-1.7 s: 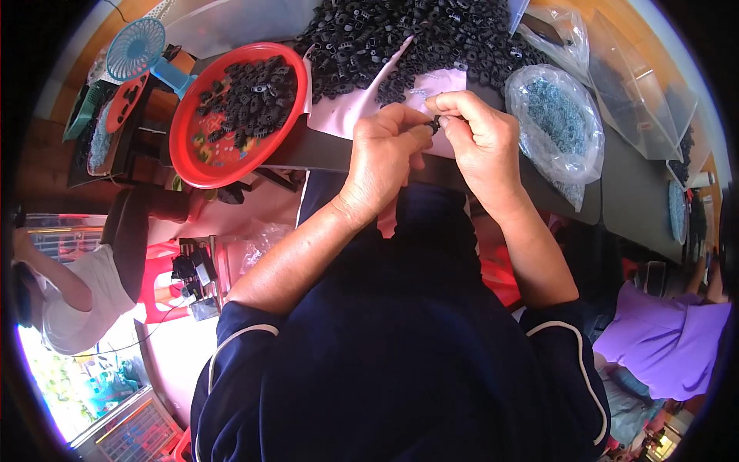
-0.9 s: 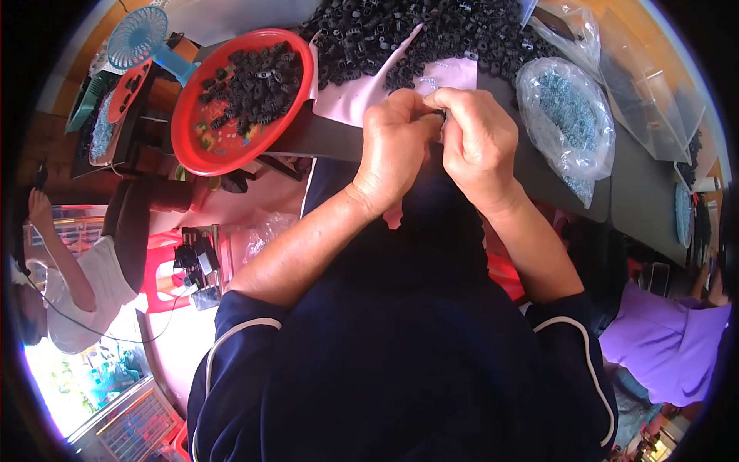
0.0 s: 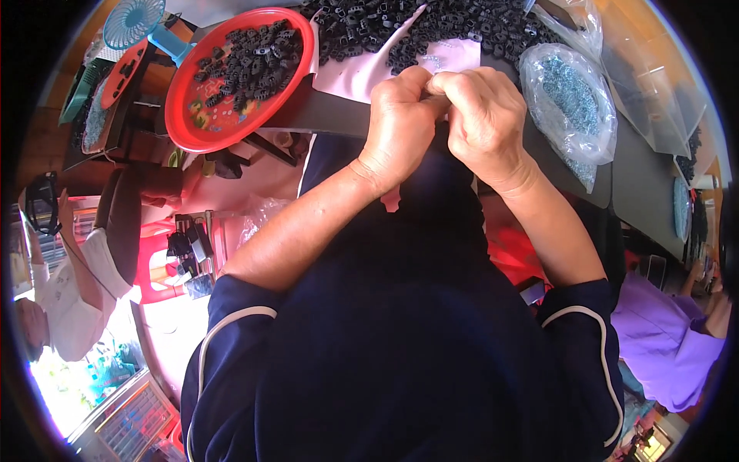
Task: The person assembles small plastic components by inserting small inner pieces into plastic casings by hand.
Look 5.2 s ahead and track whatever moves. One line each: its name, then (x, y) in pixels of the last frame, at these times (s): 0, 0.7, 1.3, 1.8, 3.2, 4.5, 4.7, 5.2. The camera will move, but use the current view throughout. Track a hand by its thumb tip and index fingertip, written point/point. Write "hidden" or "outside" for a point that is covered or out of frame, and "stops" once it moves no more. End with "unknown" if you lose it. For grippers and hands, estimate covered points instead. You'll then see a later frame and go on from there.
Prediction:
left hand: (442, 99)/(438, 103) (446, 102)/(443, 94) (441, 95)/(438, 96) (435, 84)/(435, 83) (462, 47)/(464, 41) (465, 122)/(465, 109) (440, 109)/(439, 98) (430, 105)/(426, 95)
right hand: (449, 98)/(442, 89) (466, 84)/(458, 68) (463, 90)/(442, 78) (452, 95)/(453, 64) (495, 42)/(489, 37) (462, 48)/(456, 43) (453, 50)/(451, 44) (455, 50)/(457, 49)

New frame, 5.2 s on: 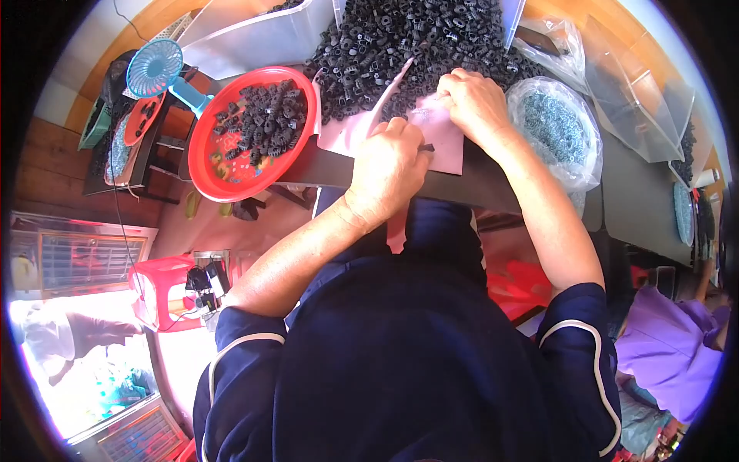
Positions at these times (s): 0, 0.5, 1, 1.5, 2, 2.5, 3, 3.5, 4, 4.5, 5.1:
small black plastic casing: (426, 148) (435, 144) (424, 139) (417, 135) (420, 141) (424, 141) (422, 140) (422, 138) stops
left hand: (421, 155)/(416, 146) (424, 150)/(423, 143) (421, 148)/(414, 142) (419, 141)/(418, 132) (418, 149)/(416, 140) (421, 146)/(424, 138) (420, 141)/(422, 137) (418, 141)/(421, 135) stops
right hand: (442, 96)/(445, 95) (448, 105)/(443, 101) (462, 124)/(453, 117) (469, 189)/(464, 180) (467, 206)/(465, 194) (450, 145)/(454, 138) (439, 135)/(434, 125) (436, 134)/(431, 123) (439, 115)/(438, 109) (447, 91)/(446, 85) (439, 105)/(437, 99)

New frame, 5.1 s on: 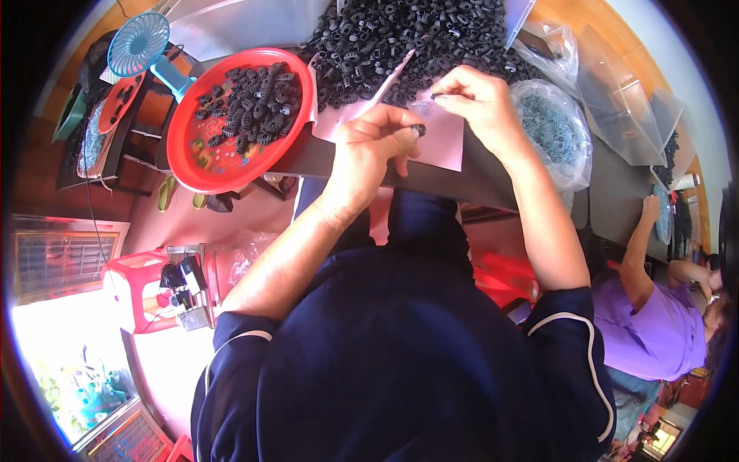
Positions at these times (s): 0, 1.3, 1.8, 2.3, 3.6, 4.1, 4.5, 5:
tiny metal insert: (436, 97) (427, 124) (430, 121) stops
right hand: (441, 100)/(439, 93) (436, 121)/(428, 115) (435, 119)/(432, 114) (438, 119)/(427, 112) (442, 124)/(424, 113) (438, 117)/(426, 108) (434, 122)/(418, 115) (426, 129)/(421, 106)

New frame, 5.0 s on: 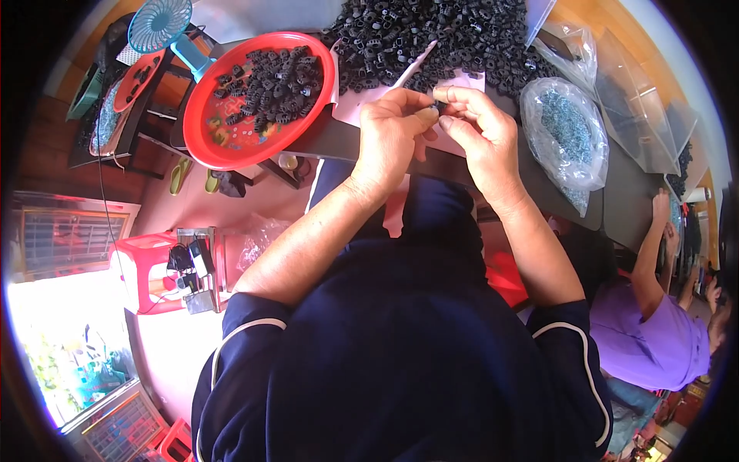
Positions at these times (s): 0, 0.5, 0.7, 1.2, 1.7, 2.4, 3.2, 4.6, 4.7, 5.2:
small black plastic casing: (439, 106) (438, 109) (439, 113) (441, 115) (442, 115) hidden hidden (336, 121) (342, 118) (344, 118)
left hand: (435, 111)/(432, 106) (437, 116)/(437, 109) (437, 117)/(438, 109) (438, 119)/(440, 112) (437, 122)/(437, 116) (436, 114)/(434, 106) (346, 123)/(340, 95) (321, 125)/(315, 101) (332, 123)/(323, 99) (335, 122)/(327, 98)
right hand: (446, 117)/(442, 94) (461, 104)/(454, 96) (461, 108)/(451, 100) (452, 110)/(446, 100) (458, 110)/(448, 99) (449, 122)/(434, 95) (360, 130)/(353, 126) (334, 135)/(330, 100) (341, 134)/(340, 91) (343, 138)/(347, 104)

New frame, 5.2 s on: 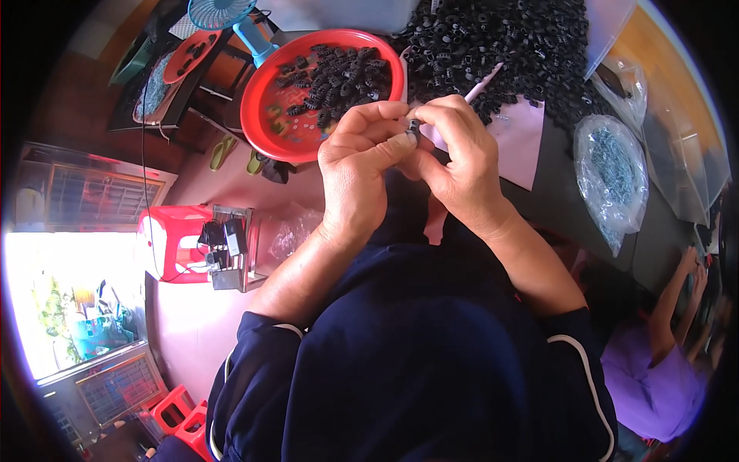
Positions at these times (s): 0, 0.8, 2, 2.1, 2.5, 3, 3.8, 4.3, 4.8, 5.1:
small black plastic casing: (413, 131) hidden (502, 98) hidden hidden hidden hidden hidden hidden (526, 109)
left hand: (406, 134)/(399, 108) (369, 131)/(370, 112) (497, 90)/(496, 95) (484, 94)/(483, 99) (473, 124)/(474, 118) (491, 109)/(502, 119) (494, 120)/(489, 110) (502, 119)/(493, 113) (500, 111)/(490, 103) (524, 107)/(515, 111)
right hand: (409, 150)/(419, 118) (386, 170)/(406, 155) (507, 116)/(513, 110) (509, 118)/(514, 112) (518, 131)/(514, 123) (531, 133)/(523, 121) (537, 119)/(530, 110) (538, 119)/(530, 110) (543, 119)/(534, 107) (536, 112)/(532, 105)

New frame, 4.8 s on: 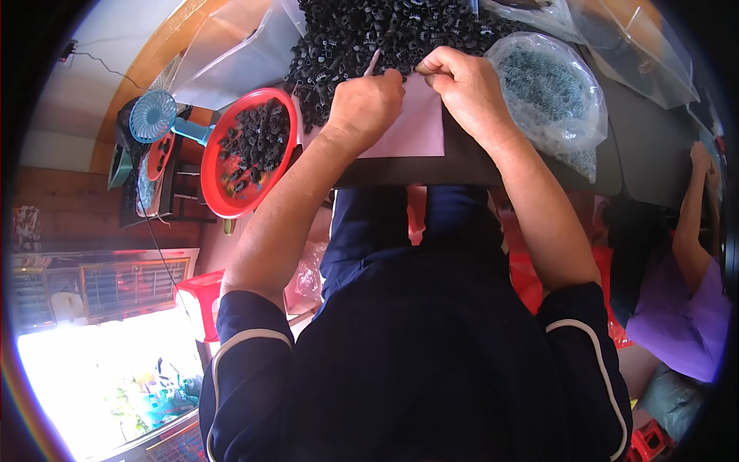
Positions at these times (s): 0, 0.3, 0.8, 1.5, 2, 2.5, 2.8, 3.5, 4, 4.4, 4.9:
small black plastic casing: hidden (414, 77) (425, 68) (421, 102) (417, 104) (413, 106) (420, 110) (400, 102) (406, 127) (395, 136) (393, 139)
tiny metal insert: hidden hidden (433, 65) (437, 72) (440, 70) (435, 76) (428, 83) (406, 104) (401, 110) hidden hidden
left hand: (401, 92)/(390, 90) (409, 77)/(406, 85) (417, 68)/(415, 76) (415, 108)/(417, 96) (418, 110)/(412, 107) (411, 112)/(420, 89) (422, 116)/(420, 82) (386, 96)/(398, 89) (395, 122)/(400, 120) (394, 132)/(401, 129) (393, 145)/(399, 139)
right hand: (438, 77)/(423, 71) (424, 75)/(419, 70) (439, 68)/(433, 58) (443, 72)/(432, 61) (442, 74)/(432, 61) (440, 79)/(429, 67) (439, 89)/(421, 77) (415, 100)/(408, 81) (405, 110)/(402, 96) (402, 129)/(394, 123) (390, 168)/(364, 139)

